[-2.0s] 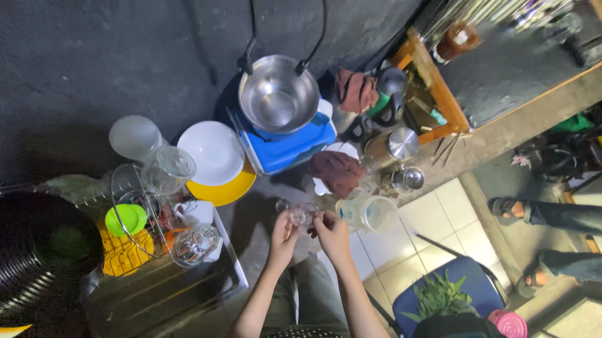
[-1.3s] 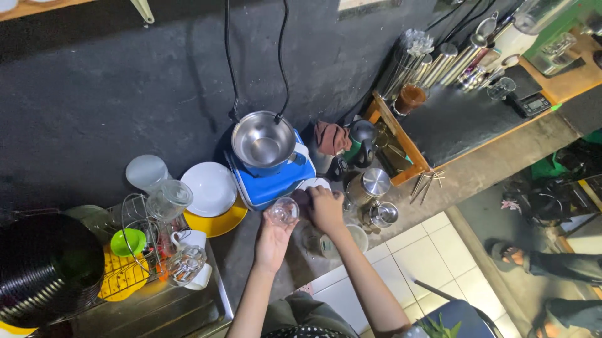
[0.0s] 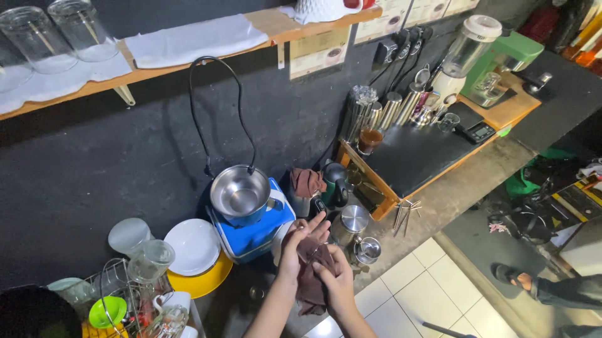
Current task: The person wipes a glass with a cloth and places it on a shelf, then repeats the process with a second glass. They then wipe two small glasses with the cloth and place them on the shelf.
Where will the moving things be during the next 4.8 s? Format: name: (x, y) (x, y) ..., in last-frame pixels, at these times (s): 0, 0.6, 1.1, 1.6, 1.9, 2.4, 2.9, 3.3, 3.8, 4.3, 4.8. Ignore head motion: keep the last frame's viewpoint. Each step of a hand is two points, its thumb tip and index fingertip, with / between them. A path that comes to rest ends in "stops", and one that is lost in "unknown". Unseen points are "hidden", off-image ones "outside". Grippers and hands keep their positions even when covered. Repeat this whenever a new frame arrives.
small clear shot glass: (312, 252) (308, 236) (295, 226) (292, 225) (299, 225) (286, 231) (290, 234) (298, 228) (292, 223) (281, 231) (274, 239)
dark brown wiping cloth: (313, 276) (313, 261) (307, 250) (300, 256) (304, 248) (301, 255) (303, 268) (305, 267) (299, 256) (290, 257) (310, 276)
left hand: (305, 230)/(306, 228) (305, 213)/(303, 214) (305, 211)/(304, 211) (307, 227)/(309, 208) (299, 231)/(307, 210) (302, 231)/(300, 219) (307, 241)/(301, 220) (290, 235)/(304, 216) (297, 227)/(300, 215) (298, 230)/(290, 223) (271, 221)/(278, 223)
right hand: (315, 268)/(316, 252) (316, 249)/(307, 228) (309, 261)/(305, 237) (303, 258)/(297, 234) (313, 250)/(307, 225) (299, 266)/(293, 246) (309, 261)/(297, 242) (310, 250)/(303, 228) (300, 254)/(298, 234) (294, 267)/(285, 251) (315, 262)/(306, 244)

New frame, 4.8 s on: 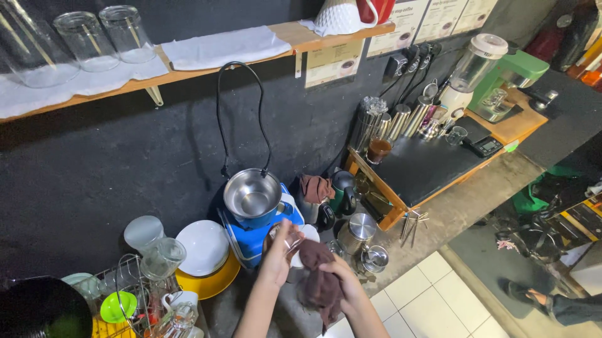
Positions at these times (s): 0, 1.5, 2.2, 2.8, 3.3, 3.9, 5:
small clear shot glass: (286, 239) (296, 240) (300, 226) (294, 222) (291, 219) (295, 219) (313, 230)
dark brown wiping cloth: (320, 279) (307, 238) (294, 238) (294, 230) (306, 224) (302, 229) (320, 222)
left hand: (284, 222)/(290, 224) (293, 236)/(301, 231) (267, 235)/(290, 227) (265, 234)/(282, 221) (272, 231)/(282, 218) (276, 228)/(287, 216) (290, 236)/(301, 231)
right hand: (326, 264)/(317, 247) (297, 252)/(297, 223) (299, 261)/(285, 240) (306, 250)/(294, 231) (307, 245)/(301, 229) (309, 221)/(299, 209) (305, 210)/(291, 215)

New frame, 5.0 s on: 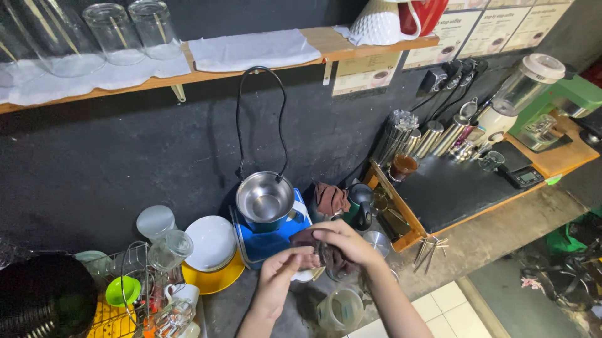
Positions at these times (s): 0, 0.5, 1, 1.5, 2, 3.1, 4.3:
small clear shot glass: (323, 253) (301, 244) (299, 256) (278, 260) (265, 266) (220, 223) (205, 33)
dark brown wiping cloth: (329, 252) (314, 260) (308, 251) (309, 245) (294, 254) (286, 265) hidden
left hand: (298, 256)/(311, 251) (304, 258)/(309, 248) (293, 264)/(303, 256) (260, 268)/(272, 261) (247, 274)/(257, 267) (210, 244)/(193, 220) (190, 43)/(180, 19)
right hand: (317, 233)/(301, 235) (325, 241)/(318, 224) (316, 252)/(311, 235) (314, 246)/(312, 234) (287, 268)/(290, 244) (221, 238)/(226, 215) (204, 54)/(208, 19)

